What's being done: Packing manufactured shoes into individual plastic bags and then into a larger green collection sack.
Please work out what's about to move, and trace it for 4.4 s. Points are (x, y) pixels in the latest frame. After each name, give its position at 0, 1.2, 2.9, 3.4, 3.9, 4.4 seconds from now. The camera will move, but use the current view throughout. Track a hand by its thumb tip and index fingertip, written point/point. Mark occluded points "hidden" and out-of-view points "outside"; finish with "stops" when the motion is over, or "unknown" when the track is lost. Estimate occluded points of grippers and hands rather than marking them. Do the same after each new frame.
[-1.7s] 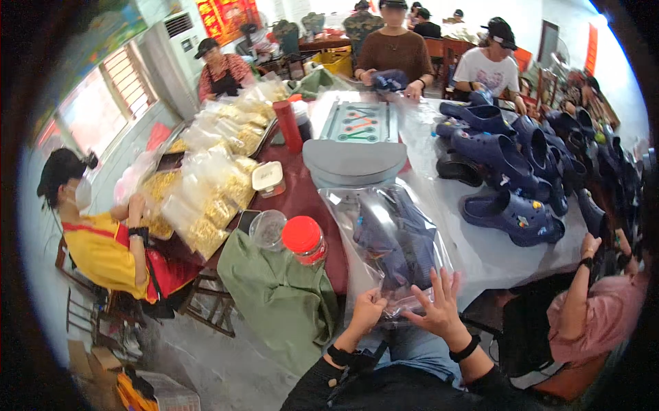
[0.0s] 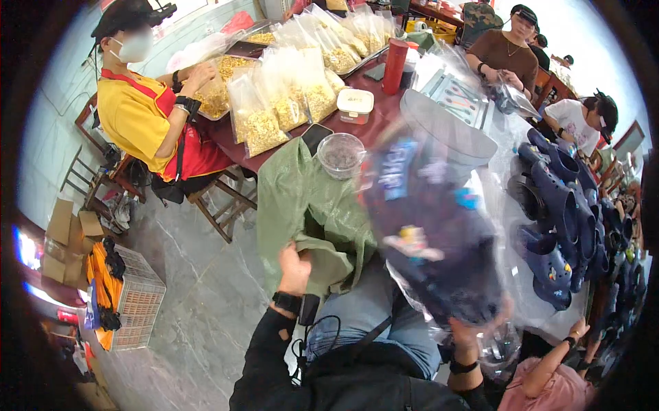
bagged pair of navy clogs: (432, 231) (296, 253) hidden hidden hidden hidden
green collection sack: (314, 221) (304, 221) (363, 240) stops
navy clog with yellow heart: (544, 262) (544, 262) (544, 262) (533, 254) (487, 307) (461, 305)
left hand: (295, 237)/(300, 234) (254, 245)/(240, 227) (418, 275)/(425, 267) (419, 277)/(433, 266) stops
right hand: (450, 327)/(469, 301) (321, 264)/(302, 237) (492, 262)/(500, 263) (517, 257)/(517, 259) (489, 337)/(485, 322) (469, 341)/(465, 317)

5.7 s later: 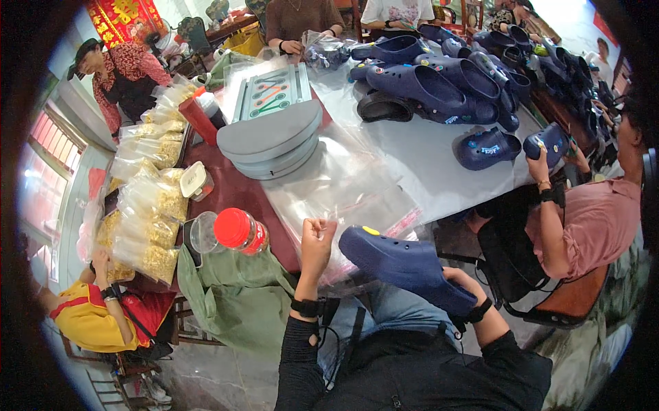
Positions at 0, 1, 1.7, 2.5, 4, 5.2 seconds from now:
navy clog with yellow heart: (404, 265) (402, 277) (401, 278) (395, 280) (364, 243) (394, 240)
clear plastic bag: (345, 206) (345, 201) (343, 199) (344, 197) (344, 198) (362, 193)
left hand: (326, 222)/(325, 225) (337, 235)/(338, 227) (320, 220)/(323, 222) (331, 233)/(329, 228) (329, 227)/(332, 204) (379, 249)/(392, 224)
right hand: (445, 278)/(439, 275) (442, 284)/(433, 280) (441, 286)/(430, 281) (435, 293)/(431, 284) (385, 267)/(374, 269) (410, 266)/(400, 270)

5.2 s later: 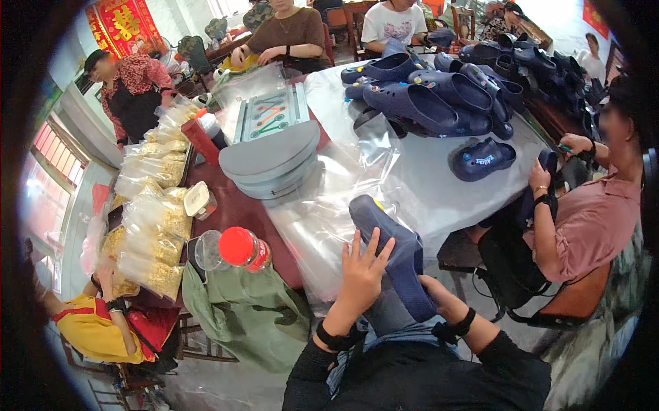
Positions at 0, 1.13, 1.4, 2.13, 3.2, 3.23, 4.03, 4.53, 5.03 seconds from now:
navy clog with yellow heart: (393, 255) (374, 244) (374, 237) (370, 219) (366, 207) (367, 206) (354, 193) stops
clear plastic bag: (360, 211) (355, 225) (352, 224) (349, 225) (345, 219) (346, 218) (347, 218) (358, 219) (350, 219)
left hand: (378, 264)/(390, 240) (340, 264)/(333, 251) (343, 267)/(337, 254) (366, 281)/(351, 263) (350, 280)/(334, 259) (350, 280)/(335, 259) (347, 268)/(340, 248) (350, 265)/(335, 248) (352, 263)/(339, 243)
right hand: (411, 279)/(401, 283) (380, 272)/(366, 278) (381, 261)/(366, 266) (378, 242)/(369, 245) (372, 266)/(387, 228) (372, 263)/(387, 226) (367, 243)/(382, 212) (435, 194)/(437, 188) (445, 154)/(450, 145)

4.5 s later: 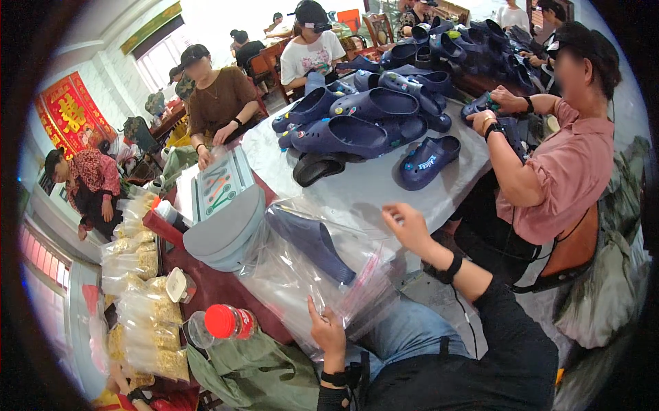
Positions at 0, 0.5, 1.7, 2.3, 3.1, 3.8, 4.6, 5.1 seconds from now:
clear plastic bag: (321, 265) (315, 266) (316, 270) (314, 269) (317, 264) (313, 263) (310, 265) (305, 262)
navy clog with small round charms: (338, 137) (338, 137) (354, 192) (348, 189) stops
navy clog with yellow heart and charms: (305, 109) (305, 109) (305, 109) (305, 109) (307, 122) (328, 119) (411, 236) (404, 285)
left hand: (328, 308)/(309, 298) (332, 305)/(313, 292) (335, 310)/(319, 293) (339, 304)/(322, 288) (347, 304)/(334, 283) (348, 294)/(337, 275) (339, 289)/(325, 273) (334, 289)/(318, 275)
right hand: (383, 218)/(384, 211) (384, 174)/(388, 162) (394, 185)/(392, 178) (369, 156)/(371, 139) (315, 130)/(315, 106) (345, 130)/(342, 130) (435, 238)/(420, 225) (449, 274)/(433, 262)

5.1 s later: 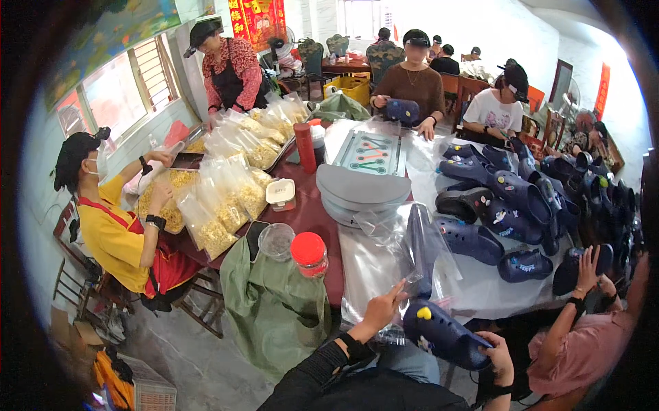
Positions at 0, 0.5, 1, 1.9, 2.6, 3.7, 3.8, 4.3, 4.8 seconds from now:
navy clog with yellow heart: (420, 250) (420, 250) (420, 250) (428, 239) (429, 245) (420, 250) stops
clear plastic bag: (404, 262) (399, 261) (401, 259) (413, 252) (413, 248) (401, 265) (401, 265) stops
navy clog with yellow heart and charms: (445, 334) (429, 304) (421, 287) (414, 265) (412, 258) (389, 259) (388, 259) (388, 251) (390, 247)
left hand: (405, 296)/(403, 278) (402, 300)/(399, 280) (400, 301)/(397, 279) (403, 297)/(397, 276) (403, 299)/(401, 276) (382, 303)/(386, 288) (382, 304)/(386, 289) (388, 308)/(393, 291) (387, 309)/(392, 294)
right hand: (477, 351)/(476, 335) (454, 346)/(462, 323) (439, 332)/(449, 313) (425, 320)/(428, 296) (429, 308)/(430, 284) (399, 322)/(397, 292) (398, 322)/(397, 291) (400, 307)/(404, 281) (396, 303)/(401, 279)

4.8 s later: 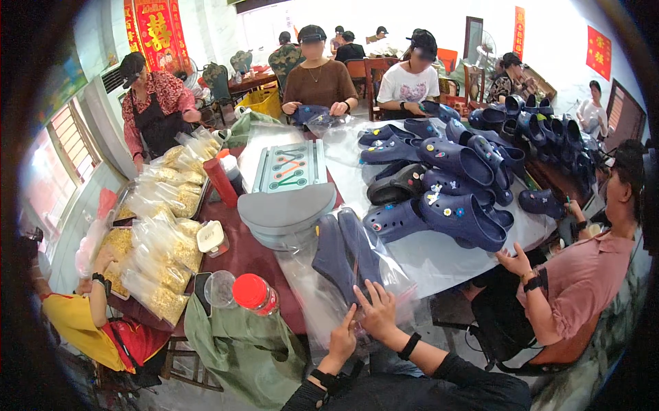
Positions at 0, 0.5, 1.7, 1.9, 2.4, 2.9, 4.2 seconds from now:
green collection sack: (247, 351) (247, 351) (247, 351) (247, 351) (247, 351) (229, 346) (232, 350)
navy clog with yellow heart: (360, 252) (362, 257) (365, 268) (364, 269) (392, 259) (317, 355) (269, 365)
clear plastic bag: (348, 269) (352, 270) (350, 280) (347, 280) (380, 266) (300, 337) (261, 359)
navy clog with yellow heart and charms: (334, 260) (333, 262) (336, 279) (337, 282) (366, 263) (281, 329) (261, 355)
left hand: (354, 320)/(353, 305) (349, 318)/(349, 304) (349, 322)/(362, 320) (356, 332)/(360, 323) (265, 357)/(263, 351) (295, 364)/(289, 362) (259, 400)/(249, 391)
right hand: (361, 311)/(356, 288) (362, 318)/(363, 293) (361, 323)/(363, 297) (365, 322)/(370, 295) (401, 310)/(430, 270) (364, 375)/(363, 315) (291, 373)/(288, 338)

